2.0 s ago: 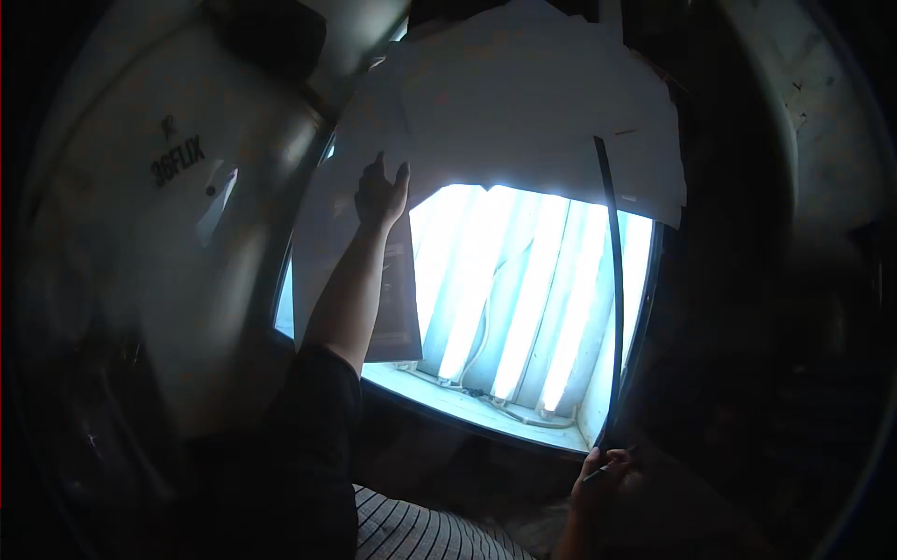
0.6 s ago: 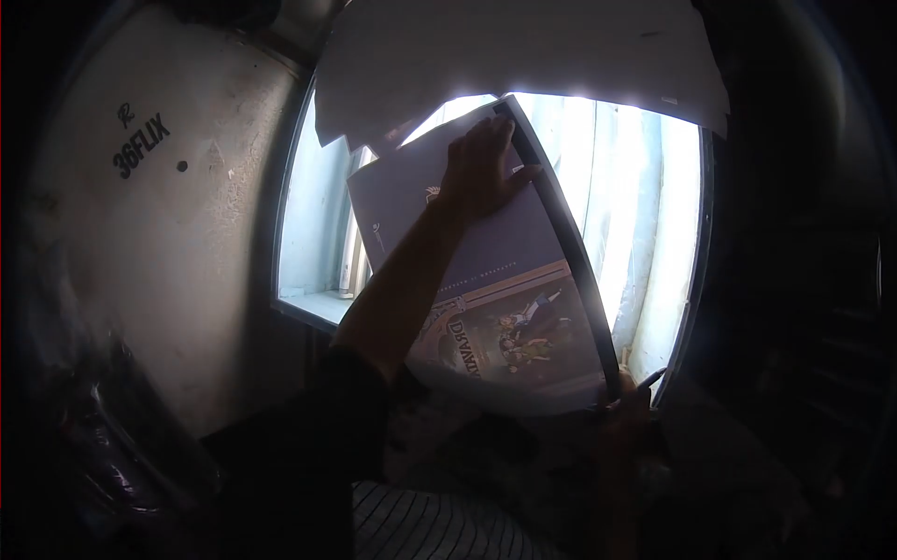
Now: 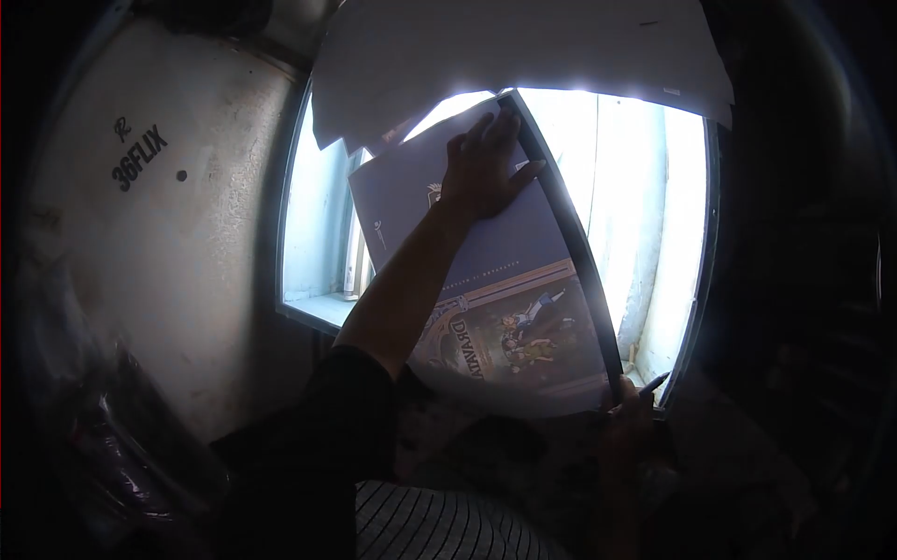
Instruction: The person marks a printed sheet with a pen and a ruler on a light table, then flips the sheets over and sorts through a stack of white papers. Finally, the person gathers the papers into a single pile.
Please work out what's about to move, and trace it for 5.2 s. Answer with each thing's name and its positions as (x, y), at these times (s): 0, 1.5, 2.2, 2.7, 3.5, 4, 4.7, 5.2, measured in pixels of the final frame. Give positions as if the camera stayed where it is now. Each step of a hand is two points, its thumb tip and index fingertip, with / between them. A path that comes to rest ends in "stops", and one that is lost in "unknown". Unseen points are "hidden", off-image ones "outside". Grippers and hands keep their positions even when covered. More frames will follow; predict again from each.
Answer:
printed cover sheet: (479, 266) (514, 268) (505, 273) hidden hidden (504, 272) (476, 264) (478, 266)
long dark ruler: (579, 252) (595, 279) (587, 289) (580, 286) (580, 286) (586, 290) (578, 264) (572, 258)
pen: (641, 392) (645, 418) (631, 424) stops
left hand: (539, 160)/(511, 113) (555, 176)/(532, 110) (545, 171)/(523, 110) unknown
right hand: (613, 392)/(626, 373) (619, 415)/(634, 401) (610, 418)/(627, 405) (610, 418)/(631, 404) (609, 419)/(631, 402) (611, 417)/(630, 404) (611, 424)/(615, 415) (609, 427)/(611, 417)

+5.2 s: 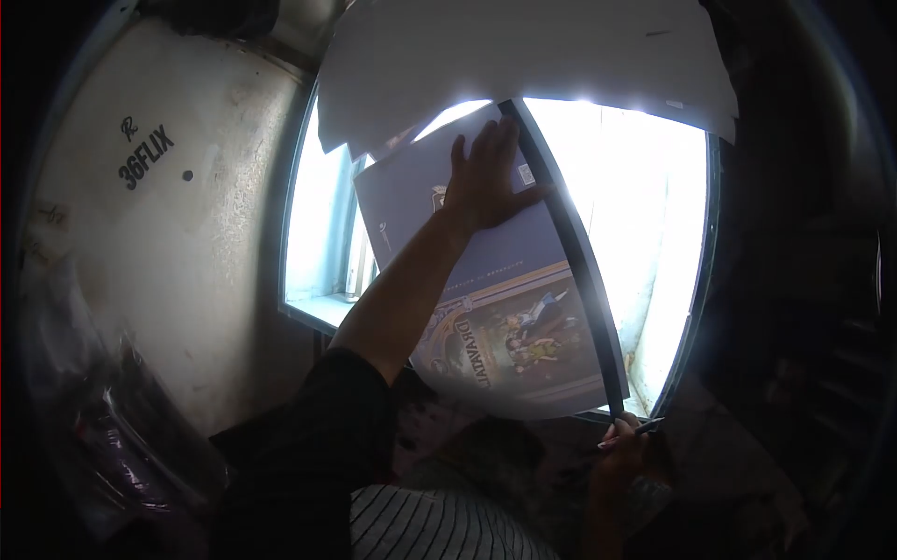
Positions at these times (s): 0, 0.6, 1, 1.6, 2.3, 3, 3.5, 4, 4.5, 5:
printed cover sheet: (485, 269) (486, 269) (486, 270) (516, 274) (496, 266) (473, 266) (477, 265) (493, 268) (495, 270) (482, 279)
long dark ruler: (577, 260) (579, 260) (578, 257) (590, 281) (589, 272) (566, 232) (570, 238) (580, 272) (580, 280) (596, 276)
pen: (634, 431) (632, 432) (632, 435) (640, 430) (659, 421) (552, 102) (564, 136) (640, 373) (662, 444) (661, 435)
left hand: (545, 186)/(510, 122) (548, 185)/(514, 122) (548, 185)/(513, 122) (552, 195)/(528, 119) (555, 210)/(515, 116) (558, 211)/(514, 122) (557, 208)/(513, 117) (553, 207)/(515, 115) (552, 207)/(515, 121) (555, 321)/(527, 260)
right hand: (614, 429)/(616, 419) (615, 429)/(616, 420) (616, 428)/(616, 420) (610, 430)/(619, 418) (644, 410)/(659, 390) (529, 96)/(533, 93) (542, 129)/(548, 123) (620, 355)/(624, 344) (640, 429)/(658, 417) (644, 417)/(683, 408)

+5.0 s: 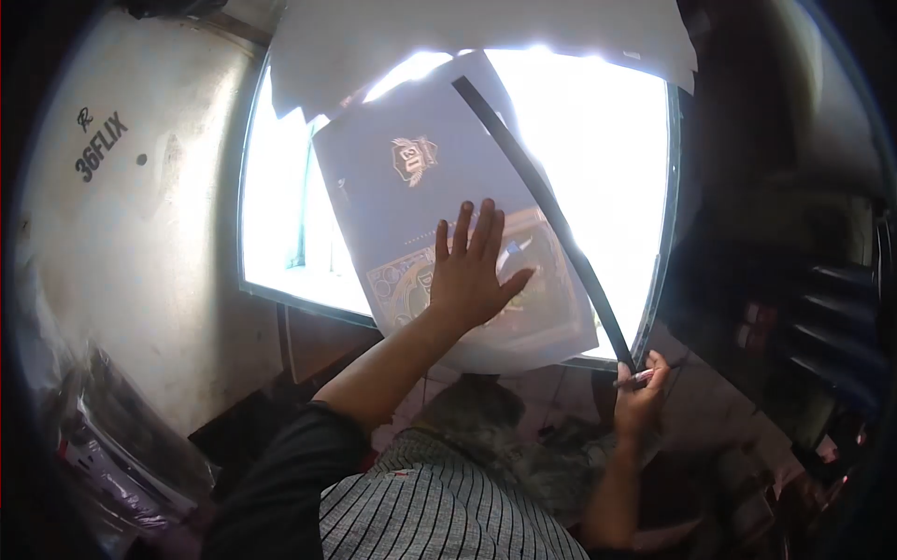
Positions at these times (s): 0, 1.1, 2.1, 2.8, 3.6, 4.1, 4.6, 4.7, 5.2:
printed cover sheet: (446, 227) (476, 208) (481, 203) (483, 202) (510, 213) (514, 212) (510, 212) (510, 212) (488, 202)
long dark ruler: (561, 221) (570, 210) (501, 237) (504, 236) (515, 246) stops
pen: (643, 377) (657, 371) (602, 378) (599, 380) (601, 377) (601, 376) (601, 377) (601, 377) (603, 222)
left hand: (524, 265)/(491, 205) (453, 237)/(434, 181) (450, 170)/(424, 130) (453, 171)/(422, 128) (478, 200)/(436, 125) (479, 195)/(452, 130) (483, 206)/(440, 123) (483, 209)/(435, 124) (477, 207)/(420, 121)
right hand: (624, 360)/(663, 349) (637, 348)/(653, 360) (578, 371)/(593, 353) (581, 369)/(590, 348) (592, 378)/(587, 364) (590, 376)/(588, 366) (591, 378)/(588, 368) (591, 379)/(589, 367) (596, 222)/(598, 202)

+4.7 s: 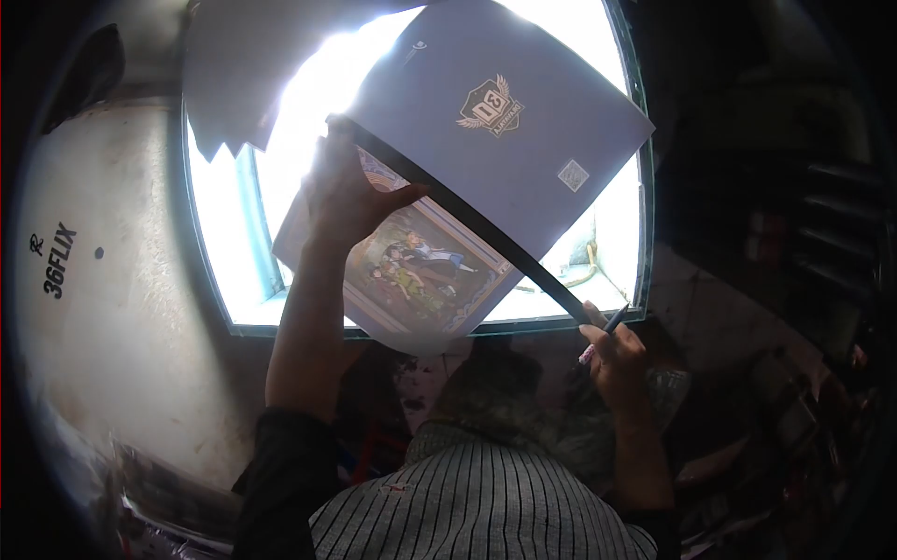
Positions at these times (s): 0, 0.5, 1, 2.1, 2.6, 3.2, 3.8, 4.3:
printed cover sheet: (457, 182) (429, 178) (418, 187) (434, 183) (437, 180) (437, 178) (437, 178) hidden
long dark ruler: (472, 220) (467, 219) (449, 214) (472, 225) (468, 225) (466, 225) (464, 225) (474, 222)
pen: (605, 333) (558, 169) (368, 102) (618, 343) (602, 333) stops
left hand: (426, 188)/(349, 115) (419, 188)/(332, 117) (413, 191)/(329, 118) (421, 188)/(338, 120) (411, 182)/(349, 123) stops
right hand: (595, 337)/(589, 327) (549, 171)/(547, 147) (340, 112)/(343, 104) (597, 328)/(601, 314) (593, 343)/(593, 317) (591, 344)/(591, 316) stops

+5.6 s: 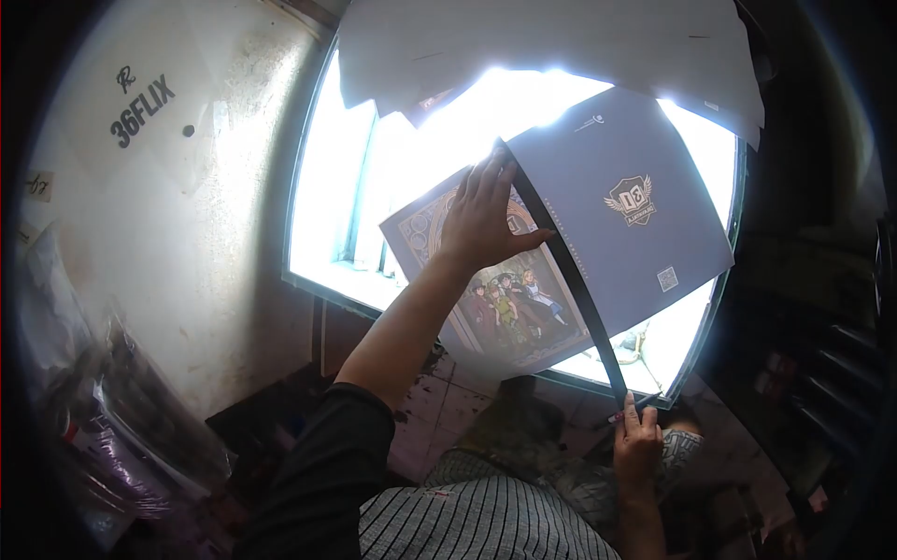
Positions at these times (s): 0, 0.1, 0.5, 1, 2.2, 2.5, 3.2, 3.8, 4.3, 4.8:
long dark ruler: (572, 274) (571, 275) (567, 282) (568, 276) (568, 281) (572, 285) (580, 271) (585, 281) (592, 267) (592, 267)
pen: (634, 409) (633, 409) (636, 407) (637, 406) (636, 407) (672, 410) (548, 149) (663, 445) hidden hidden
left hand: (547, 232)/(511, 156) (547, 232)/(512, 155) (558, 254)/(519, 153) (550, 253)/(507, 156) (559, 259)/(510, 154) (559, 258)/(510, 149) (553, 260)/(507, 158) (559, 267)/(508, 159) (337, 307)/(322, 321) (330, 299)/(357, 280)
right hand: (622, 418)/(629, 392) (623, 417)/(630, 392) (625, 417)/(632, 391) (619, 416)/(629, 391) (625, 417)/(631, 390) (651, 411)/(671, 397) (518, 142)/(524, 142) (649, 433)/(652, 429) (654, 497)/(660, 492) (692, 454)/(699, 437)

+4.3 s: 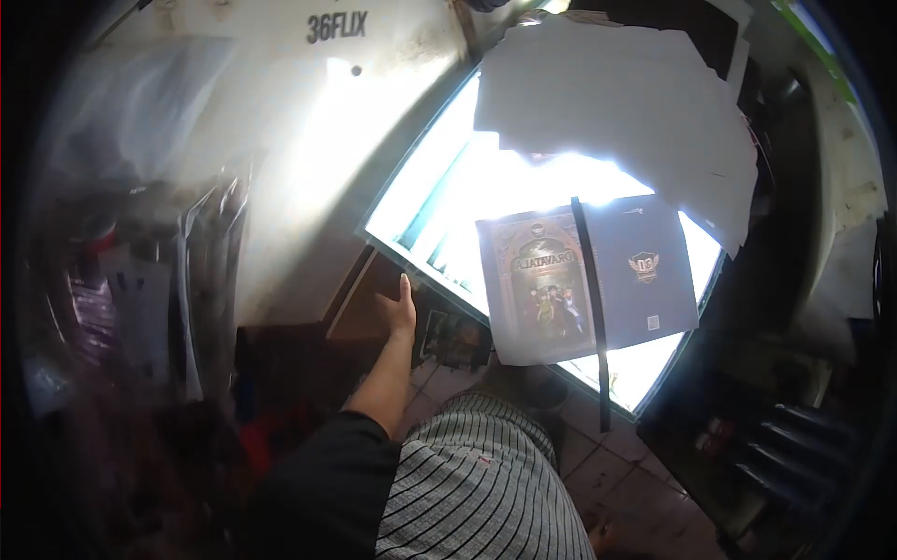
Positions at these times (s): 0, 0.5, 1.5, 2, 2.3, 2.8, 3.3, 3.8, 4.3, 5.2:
long dark ruler: (597, 308) (597, 308) (620, 294) (674, 370) (669, 402) (679, 426) (738, 365) (644, 158) (591, 131) (591, 131)
pen: hidden hidden hidden (638, 478) (622, 497) (615, 511) hidden hidden hidden hidden
stack of white papers: (617, 115) (617, 115) (617, 115) (633, 127) (639, 132) (596, 248) (564, 277) (553, 275) (547, 272) (573, 277)
left hand: (404, 273)/(374, 283) (412, 262)/(428, 259) (542, 213)/(534, 173) (609, 157)/(624, 134) (615, 123)/(616, 117) (560, 275)/(565, 266) (529, 366)/(533, 331) (398, 280)/(360, 283) (400, 260)/(389, 273) (474, 207)/(450, 197)
right hand: (600, 516)/(605, 514) (645, 468)/(651, 457) (637, 385)/(652, 371) (629, 453)/(630, 465) (609, 470)/(608, 482) (618, 489)/(618, 500) (684, 447)/(700, 452) (674, 250)/(690, 247) (700, 187)/(714, 184) (701, 293)/(712, 286)

